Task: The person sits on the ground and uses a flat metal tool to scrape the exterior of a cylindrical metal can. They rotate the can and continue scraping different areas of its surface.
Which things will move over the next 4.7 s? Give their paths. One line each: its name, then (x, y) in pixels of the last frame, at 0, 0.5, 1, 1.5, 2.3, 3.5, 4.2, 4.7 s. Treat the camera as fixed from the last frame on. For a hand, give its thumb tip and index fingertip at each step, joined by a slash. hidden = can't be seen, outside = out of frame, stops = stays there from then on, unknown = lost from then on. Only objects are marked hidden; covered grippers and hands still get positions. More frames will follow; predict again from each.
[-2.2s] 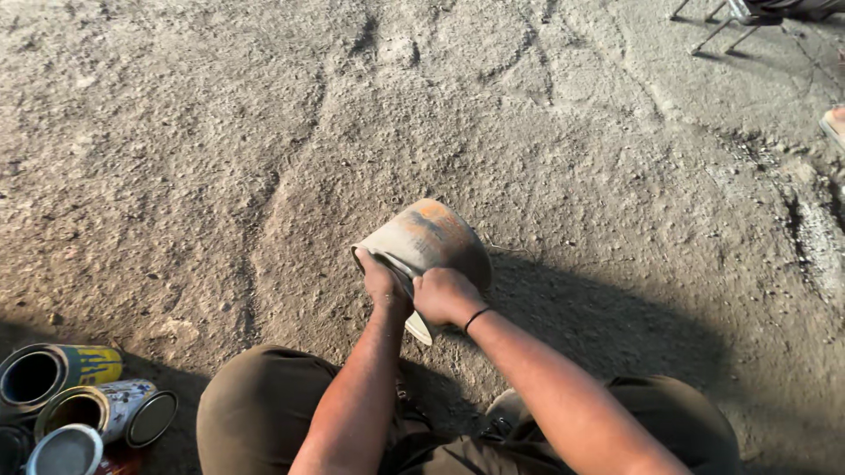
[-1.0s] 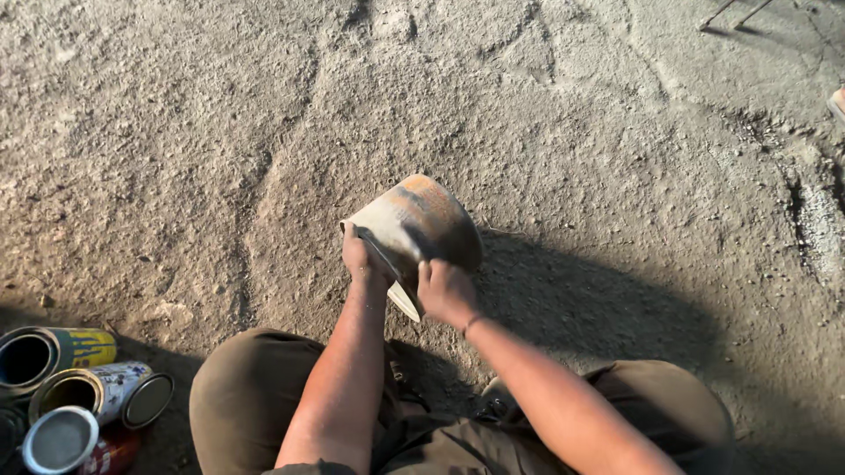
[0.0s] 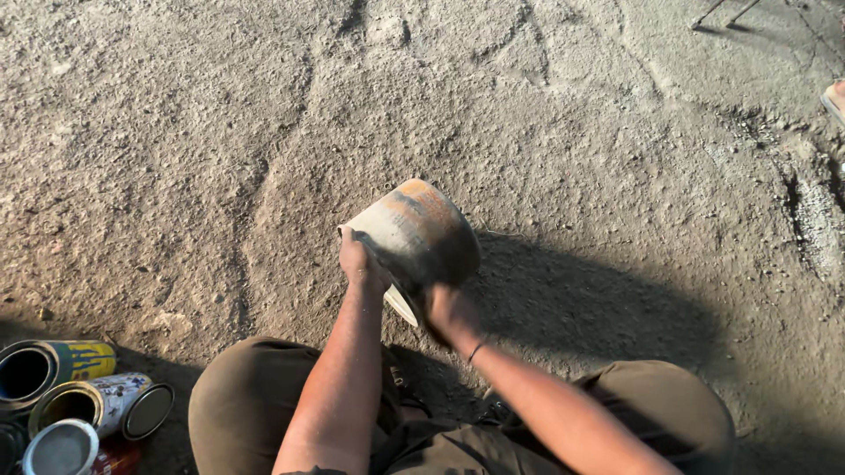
knife with yellow handle: (420, 274) (448, 224) (443, 223) (417, 257) (403, 275) (438, 228) (440, 239) (455, 227)
left hand: (345, 228)/(364, 229) (347, 227)/(366, 234) (353, 228)/(369, 238) (354, 231)/(374, 236) (350, 236)/(377, 240) (355, 231)/(380, 245) (349, 233)/(380, 243) (363, 229)/(385, 242)
right hand: (433, 280)/(438, 296) (445, 255)/(447, 272) (446, 252)/(449, 269) (438, 251)/(444, 270) (436, 256)/(441, 277) (442, 260)/(446, 280) (444, 276)/(446, 293) (457, 259)/(460, 273)

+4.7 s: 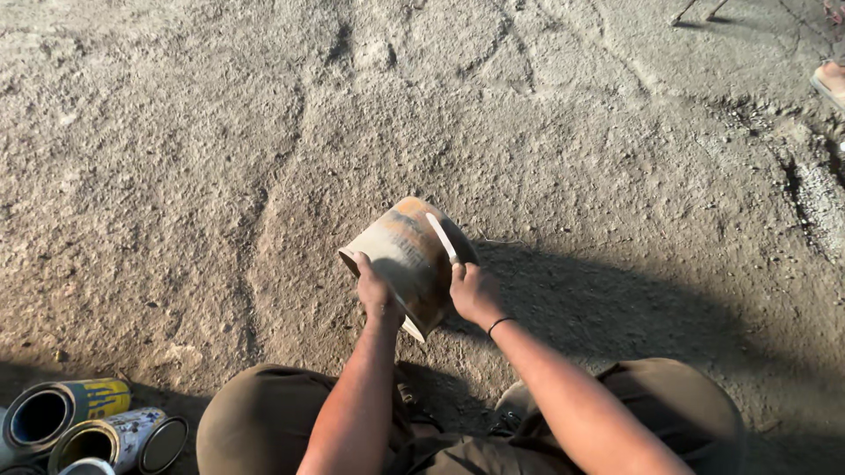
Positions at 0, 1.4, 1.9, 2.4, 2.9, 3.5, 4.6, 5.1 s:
knife with yellow handle: (444, 241) (420, 280) (423, 268) (425, 256) (427, 244) (396, 297) (537, 233) (530, 241)
left hand: (354, 254)/(379, 264) (329, 255)/(356, 250) (328, 255)/(358, 237) (326, 256)/(357, 239) (329, 258)/(357, 247) (340, 258)/(366, 253) (400, 250)/(405, 258) (446, 285)/(440, 284)
right hand: (449, 274)/(454, 287) (424, 289)/(432, 303) (419, 305)/(422, 301) (429, 302)/(427, 301) (431, 274)/(434, 286) (418, 296)/(428, 300) (529, 258)/(514, 277) (529, 268)/(518, 283)

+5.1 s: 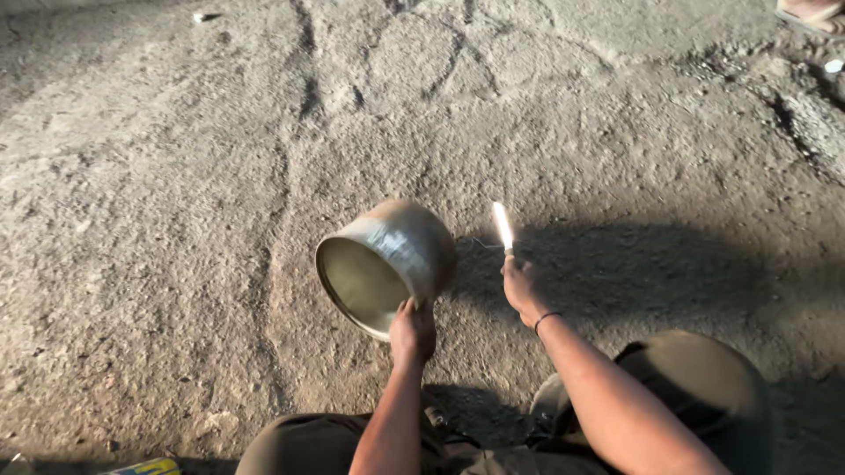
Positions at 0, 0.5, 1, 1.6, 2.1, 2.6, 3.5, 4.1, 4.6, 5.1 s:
rusty cylindrical metal can: (387, 268) (427, 276) (383, 276) (368, 291) (368, 291) (368, 291) (389, 282) (377, 289) (379, 291) (383, 295)
knife with yellow handle: (504, 231) (502, 229) (443, 261) (413, 303) (426, 304) (415, 296) (417, 317) (421, 271) (410, 272) (410, 279)
left hand: (428, 294)/(423, 294) (394, 265)/(397, 272) (359, 285)/(353, 291) (505, 361)/(509, 319) (552, 412)/(555, 400) (476, 328)/(469, 326) (362, 296)/(383, 309) (358, 294)/(377, 313) (367, 300)/(382, 325) (380, 307)/(390, 333)
right hand: (510, 257)/(503, 274) (504, 254)/(504, 271) (463, 286)/(476, 271) (424, 318)/(429, 287) (444, 330)/(452, 309) (438, 323)/(451, 288) (445, 319)/(446, 309) (436, 299)/(448, 307) (426, 293)/(439, 306) (429, 296)/(441, 303)

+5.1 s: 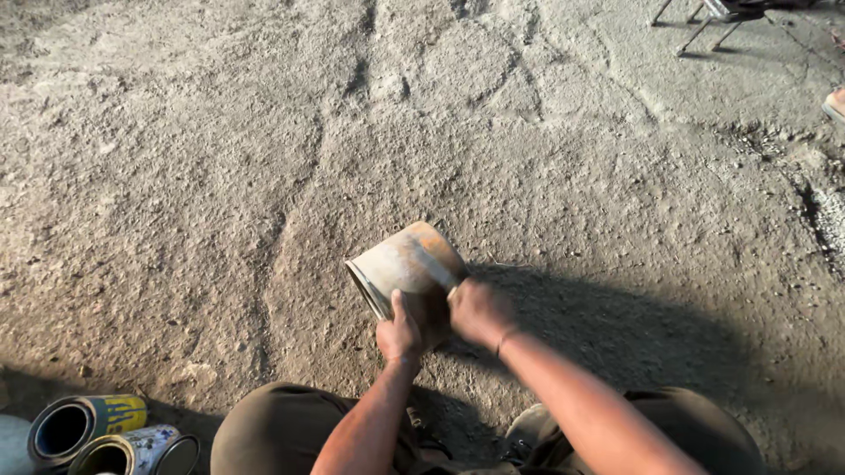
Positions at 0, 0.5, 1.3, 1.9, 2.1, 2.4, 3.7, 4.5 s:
rusty cylindrical metal can: (407, 280) (405, 281) (418, 284) (413, 298) (413, 297) (410, 297) (400, 277) (387, 291)
knife with yellow handle: (437, 270) (432, 269) (480, 279) (437, 275) (418, 299) (408, 305) (427, 272) (421, 275)
left hand: (399, 292)/(399, 319) (406, 298)/(410, 322) (393, 277)/(411, 297) (355, 273)/(368, 293) (353, 276)/(368, 290) (348, 278)/(365, 292) (413, 261)/(407, 278) (331, 260)/(344, 269)
right hand: (452, 291)/(461, 301) (447, 290)/(459, 304) (472, 286)/(482, 304) (448, 305)/(457, 324) (440, 311)/(451, 326) (435, 305)/(449, 319) (453, 287)/(460, 307) (437, 293)/(446, 306)

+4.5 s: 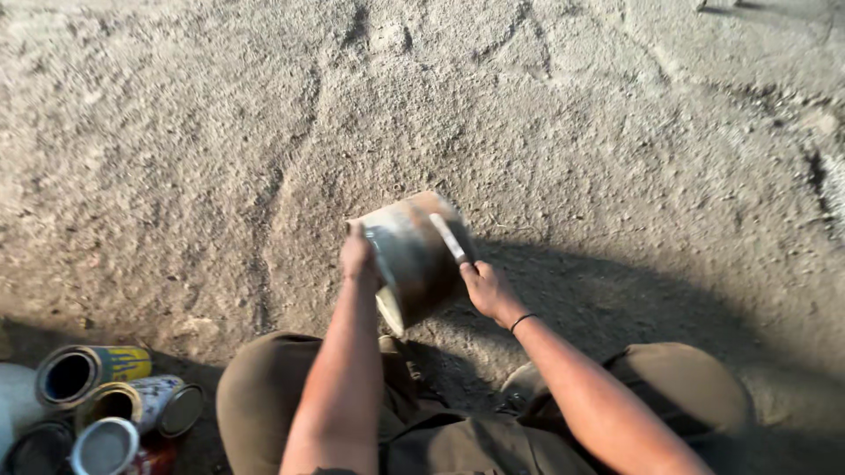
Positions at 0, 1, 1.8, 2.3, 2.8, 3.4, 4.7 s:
rusty cylindrical metal can: (411, 257) (395, 244) stops
knife with yellow handle: (450, 243) (416, 223) (405, 254) (416, 238) (431, 214) (426, 225) (417, 228)
left hand: (353, 222)/(365, 233) (324, 217)/(336, 226) (325, 220)/(336, 229) (321, 223)/(332, 231) (321, 225)/(330, 231) (325, 236)/(330, 243) (321, 221)/(326, 234)
right hand: (467, 262)/(473, 276) (430, 234)/(438, 245) (423, 256)/(433, 262) (428, 253)/(437, 264) (441, 255)/(449, 264) (437, 250)/(445, 260) (435, 261)/(446, 268)

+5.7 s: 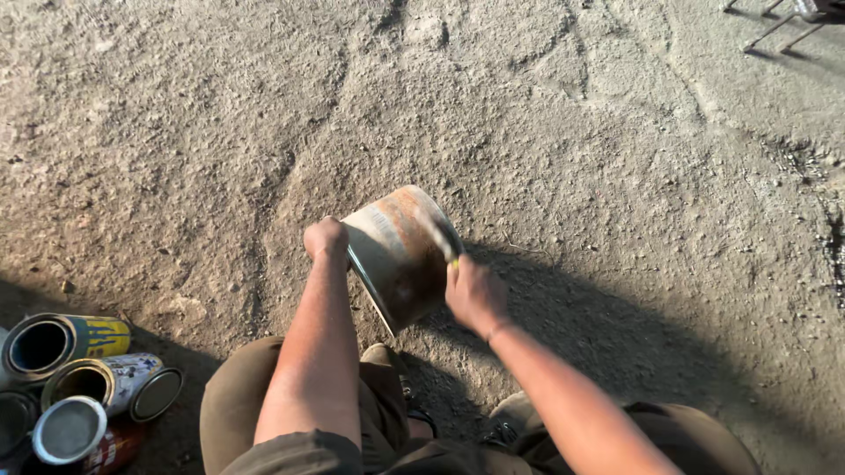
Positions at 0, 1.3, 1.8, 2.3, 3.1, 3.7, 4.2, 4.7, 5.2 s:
rusty cylindrical metal can: (400, 257) (404, 256) (377, 245) (397, 260) (404, 263) (409, 263) (404, 265) stops
knife with yellow handle: (440, 239) (440, 242) (427, 261) (454, 256) (437, 236) (422, 246) (427, 228) (423, 250) (423, 240)
left hand: (334, 224)/(334, 232) (337, 226)/(336, 234) (392, 218)/(386, 225) (356, 256)/(351, 264) (335, 233)/(340, 244) stops
right hand: (448, 270)/(456, 277) (445, 269)/(452, 277) (447, 282)/(458, 282) (452, 287)/(460, 293) (449, 274)/(458, 283) (435, 269)/(444, 276) stops

